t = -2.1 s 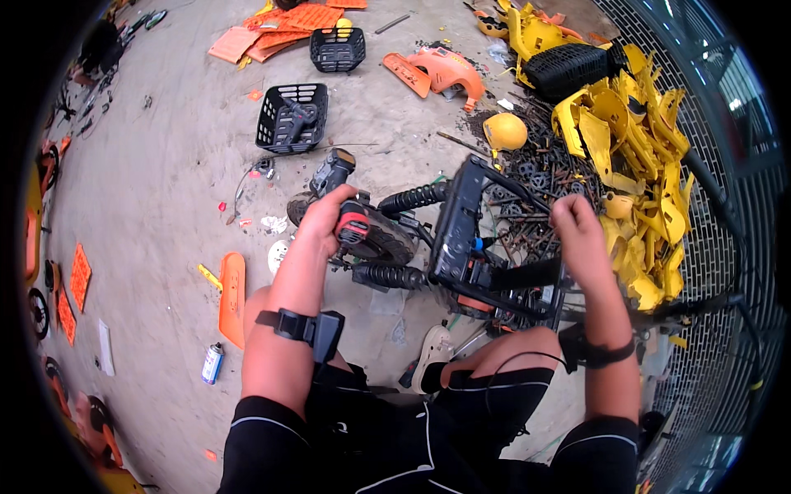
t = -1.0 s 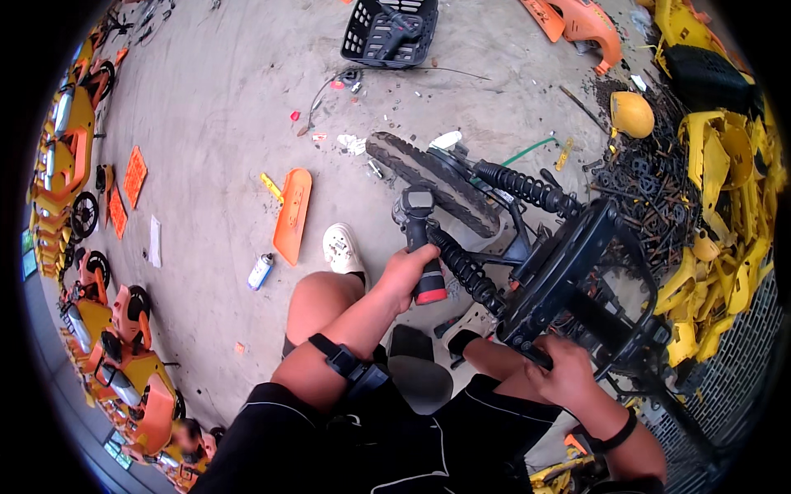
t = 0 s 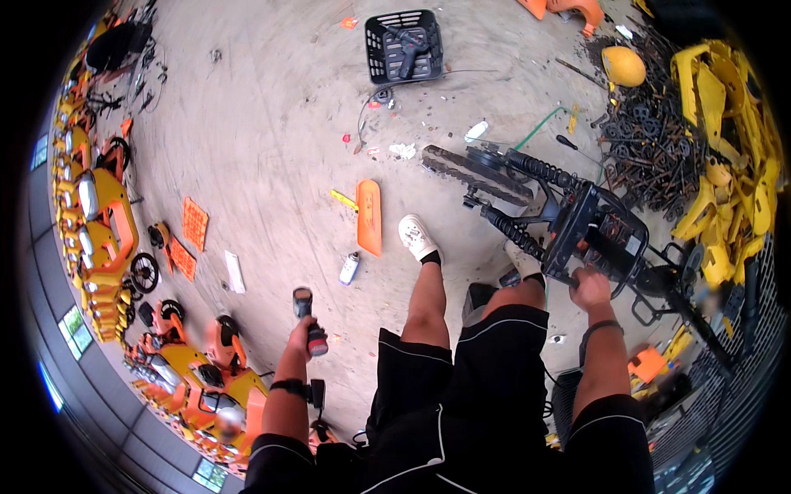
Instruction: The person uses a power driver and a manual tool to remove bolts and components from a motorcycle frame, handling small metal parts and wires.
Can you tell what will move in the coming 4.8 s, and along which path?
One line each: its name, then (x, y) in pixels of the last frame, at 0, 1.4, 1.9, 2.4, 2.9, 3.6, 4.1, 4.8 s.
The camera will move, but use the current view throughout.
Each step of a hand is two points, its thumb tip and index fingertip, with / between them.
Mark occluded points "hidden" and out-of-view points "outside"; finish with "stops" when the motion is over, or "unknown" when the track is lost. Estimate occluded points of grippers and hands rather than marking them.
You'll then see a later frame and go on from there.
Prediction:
grey and red cordless impact driver: (308, 319) (301, 337) (277, 358) (255, 315) (246, 252) (257, 69) (249, 67) (271, 82)
grey padded seat stool: (480, 306) (480, 306) (480, 306) (480, 306) (480, 306) (490, 352) stops
left hand: (316, 319)/(319, 324) (306, 353)/(303, 356) (283, 380)/(282, 377) (255, 340)/(256, 343) (248, 286)/(231, 284) (238, 89)/(223, 92) (240, 80)/(231, 83) (238, 83)/(233, 79)
right hand: (575, 285)/(577, 280) (561, 276)/(562, 269) (546, 282)/(558, 258) (592, 289)/(591, 282) (556, 330)/(533, 338) (472, 334)/(475, 326) (416, 433)/(419, 425) outside

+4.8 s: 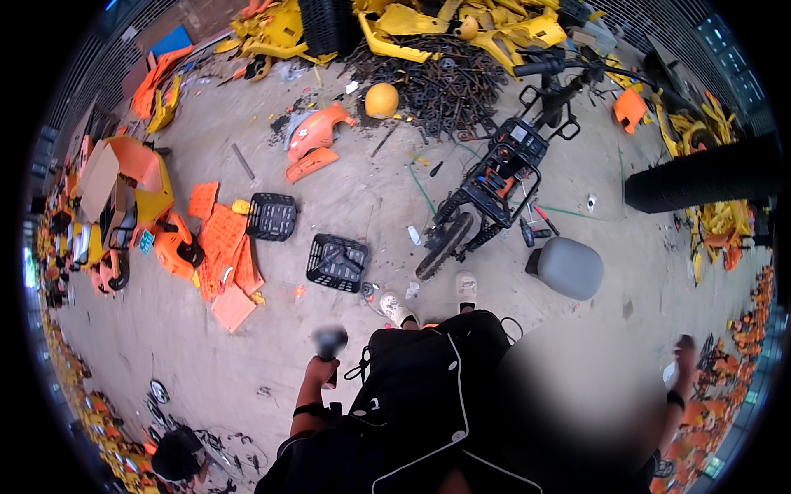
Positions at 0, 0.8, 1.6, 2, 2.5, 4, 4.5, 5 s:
grey and red cordless impact driver: (329, 350) (295, 386) (330, 104) (333, 141) (332, 119) (369, 69) (349, 118) (351, 139)
small metal driver bit: hidden hidden hidden hidden (396, 174) (369, 76) hidden hidden
left hand: (320, 368)/(312, 372) (303, 396)/(294, 405) (336, 105)/(330, 113) (327, 136)/(327, 135) (339, 117)/(329, 126) (363, 63)/(368, 73) (349, 117)/(347, 124) (353, 133)/(345, 144)
right hand: (661, 340)/(658, 339) (468, 206)/(465, 209) (410, 146)/(411, 149) (405, 170)/(404, 170) (395, 172)/(399, 173) (356, 79)/(367, 75) (407, 164)/(406, 169) (440, 205)/(445, 212)

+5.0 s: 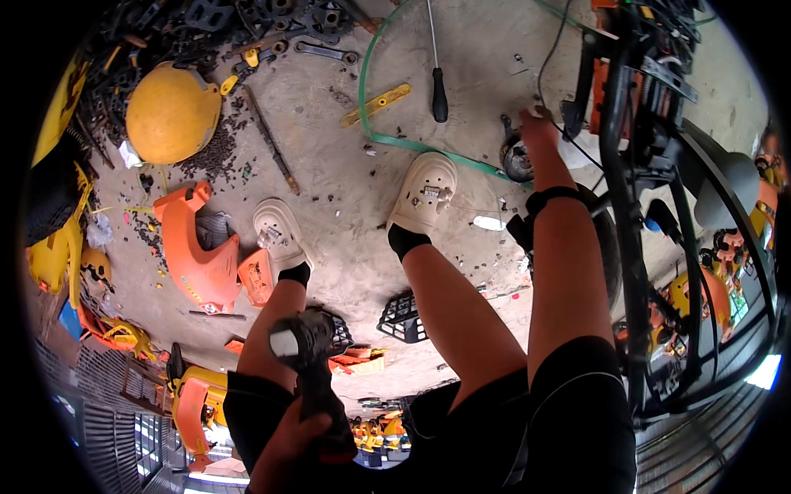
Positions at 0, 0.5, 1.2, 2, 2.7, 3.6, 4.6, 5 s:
grey and red cordless impact driver: (311, 368) (311, 373) outside hidden outside hidden hidden outside
left hand: (324, 417)/(336, 405) (324, 426)/(342, 415) outside unknown
right hand: (519, 109)/(530, 108) (502, 102)/(504, 109) outside unknown

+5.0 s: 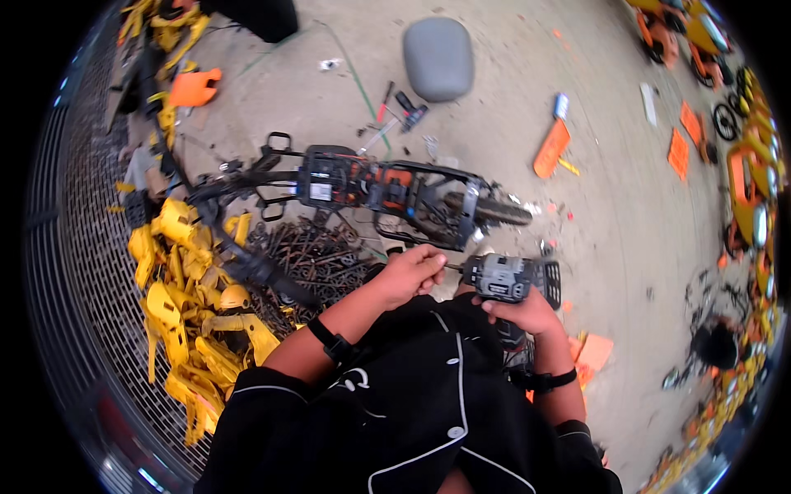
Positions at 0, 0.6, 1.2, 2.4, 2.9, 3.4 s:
grey and red cordless impact driver: (501, 282) (475, 286) (461, 283) (451, 270) (456, 271) (453, 260)
left hand: (442, 256)/(445, 264) (435, 260)/(435, 270) (438, 252)/(436, 271) (457, 241)/(451, 247) (454, 225)/(444, 235) (463, 199)/(451, 207)
right hand: (486, 306)/(483, 288) (469, 300)/(479, 282) (467, 299)/(478, 271) (459, 290)/(467, 281) (457, 288)/(455, 286) (439, 261)/(432, 272)

